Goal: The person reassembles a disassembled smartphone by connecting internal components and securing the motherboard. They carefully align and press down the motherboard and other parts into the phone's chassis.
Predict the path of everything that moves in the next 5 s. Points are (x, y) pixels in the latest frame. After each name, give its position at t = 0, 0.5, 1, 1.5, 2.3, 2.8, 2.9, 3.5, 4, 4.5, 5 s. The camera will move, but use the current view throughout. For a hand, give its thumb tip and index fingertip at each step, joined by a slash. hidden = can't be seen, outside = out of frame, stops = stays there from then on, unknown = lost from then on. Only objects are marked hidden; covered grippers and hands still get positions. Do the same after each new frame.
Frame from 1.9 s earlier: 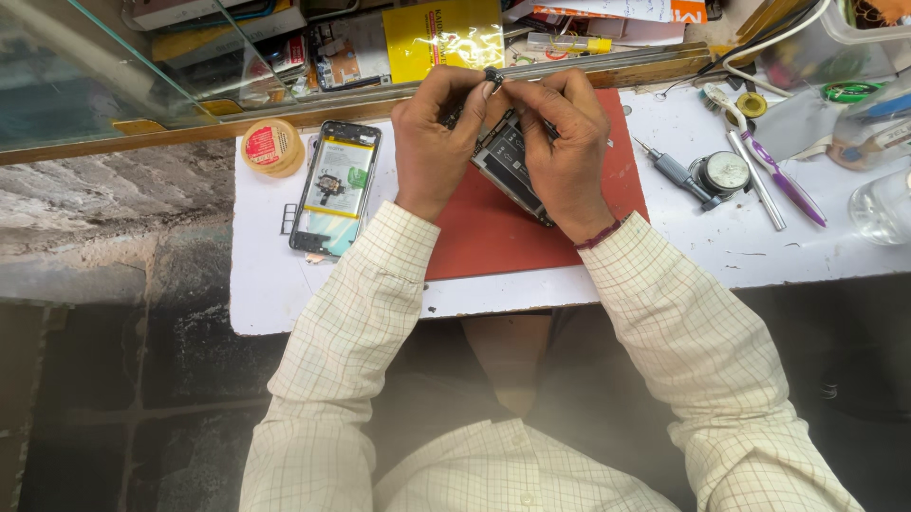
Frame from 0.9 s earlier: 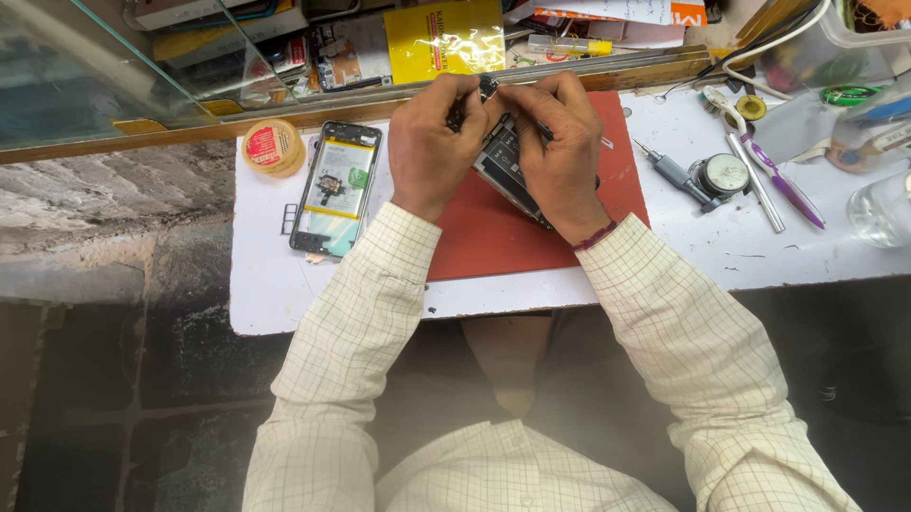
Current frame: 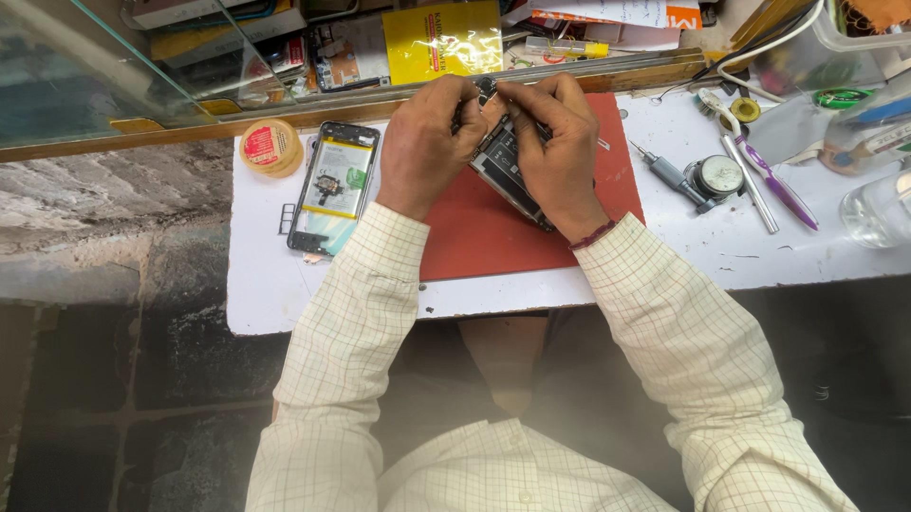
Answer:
open smartphone chassis with exposed motherboard: (510, 156) (513, 160) (520, 168) (520, 167) (490, 151) (485, 151) (486, 151) (489, 154) stops
left hand: (477, 101)/(466, 96) (482, 107)/(473, 102) (486, 115)/(479, 105) (483, 102)/(475, 86) (476, 101)/(469, 59) (486, 99)/(470, 62) (491, 98)/(474, 63) (494, 104)/(479, 63) (499, 104)/(487, 64) stops
right hand: (509, 105)/(501, 81) (501, 92)/(506, 91) (505, 103)/(500, 93) (504, 102)/(500, 95) (517, 77)/(514, 65) (506, 89)/(509, 74) (503, 90)/(511, 82) (505, 93)/(520, 86) (518, 78)/(520, 83) (507, 84)/(517, 65) (525, 71)/(526, 69)

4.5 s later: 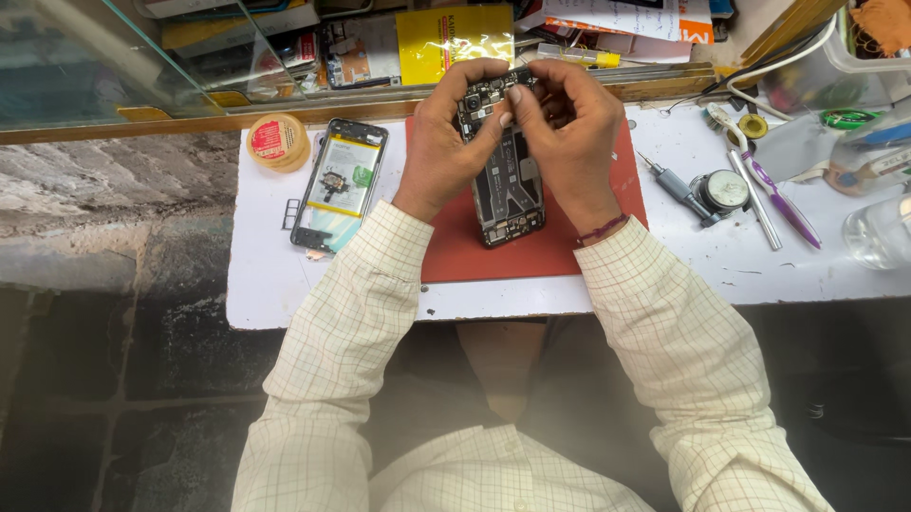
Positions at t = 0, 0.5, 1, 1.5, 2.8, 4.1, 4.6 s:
left hand: (510, 112)/(503, 71) (514, 112)/(504, 70) (501, 98)/(502, 104) (497, 97)/(497, 106) (484, 96)/(482, 77) (480, 91)/(486, 86) (477, 91)/(484, 88)
right hand: (520, 90)/(531, 71) (538, 78)/(540, 76) (522, 103)/(539, 78) (509, 113)/(511, 100) (524, 105)/(531, 102) (502, 99)/(507, 99) (497, 105)/(500, 100)

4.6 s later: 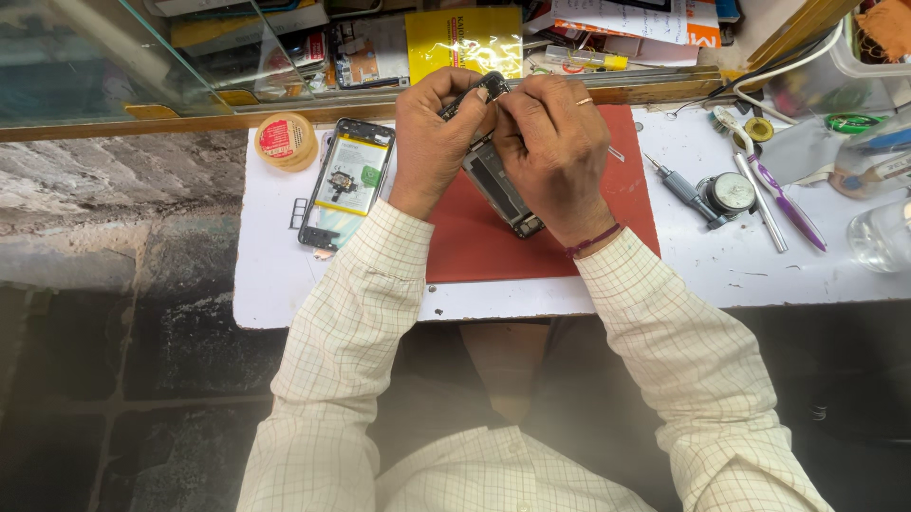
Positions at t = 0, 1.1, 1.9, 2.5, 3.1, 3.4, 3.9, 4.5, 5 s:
left hand: (483, 90)/(491, 88) (476, 92)/(489, 87) (486, 98)/(499, 100) (479, 99)/(497, 98) (480, 98)/(496, 97) (496, 107)/(503, 95) stops
right hand: (504, 104)/(507, 100) (502, 100)/(516, 98) (520, 106)/(527, 106) (520, 108)/(527, 105) (526, 106)/(532, 106) (527, 103)/(533, 103) (513, 109)/(524, 109) stops

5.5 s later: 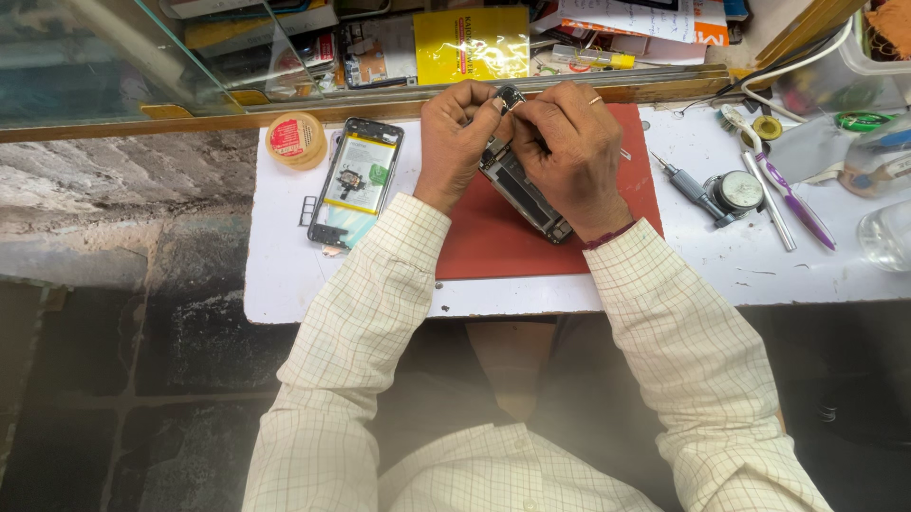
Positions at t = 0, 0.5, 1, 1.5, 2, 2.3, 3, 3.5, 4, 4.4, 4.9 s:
open smartphone chassis with exposed motherboard: (521, 168) (522, 168) (536, 170) (537, 169) (533, 167) (527, 166) (528, 169) (529, 168) (533, 164) (514, 122) (526, 142)
left hand: (498, 101)/(505, 104) (499, 100)/(503, 107) (502, 105)/(507, 106) (504, 106)/(508, 107) (501, 102)/(506, 105) (507, 102)/(510, 106) (496, 104)/(510, 106) (497, 101)/(512, 99) (505, 101)/(504, 75) (455, 71)/(450, 45) (485, 85)/(486, 57)
right hand: (516, 113)/(522, 114) (518, 113)/(522, 101) (585, 370)/(589, 362) (641, 369)/(645, 354) (633, 236)/(647, 214) (517, 116)/(520, 99) (523, 109)/(527, 103) (527, 109)/(531, 102) (598, 64)/(609, 43) (603, 66)/(593, 63) (560, 107)/(557, 93)

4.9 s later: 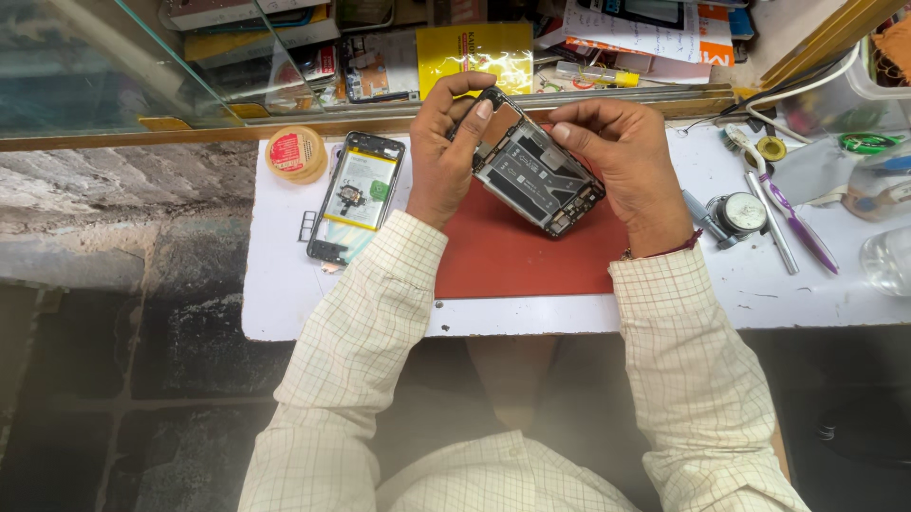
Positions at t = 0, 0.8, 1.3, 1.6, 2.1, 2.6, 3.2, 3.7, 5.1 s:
open smartphone chassis with exposed motherboard: (525, 164) (530, 176) (532, 178) (532, 178) (533, 177) (534, 179) (538, 185) stops
left hand: (486, 107)/(488, 80) (496, 110)/(508, 108) (509, 116)/(510, 109) (510, 116)/(511, 112) (496, 110)/(511, 115) (512, 117)/(513, 120) (489, 130)/(506, 122) (496, 134)/(506, 131) (498, 133)/(509, 132)
right hand: (560, 131)/(557, 116) (541, 127)/(543, 113) (539, 126)/(536, 116) (531, 123)/(532, 121) (537, 122)/(543, 123) (532, 128)/(537, 129) (528, 133)/(534, 127) (525, 137)/(528, 133) (527, 139)/(527, 130)

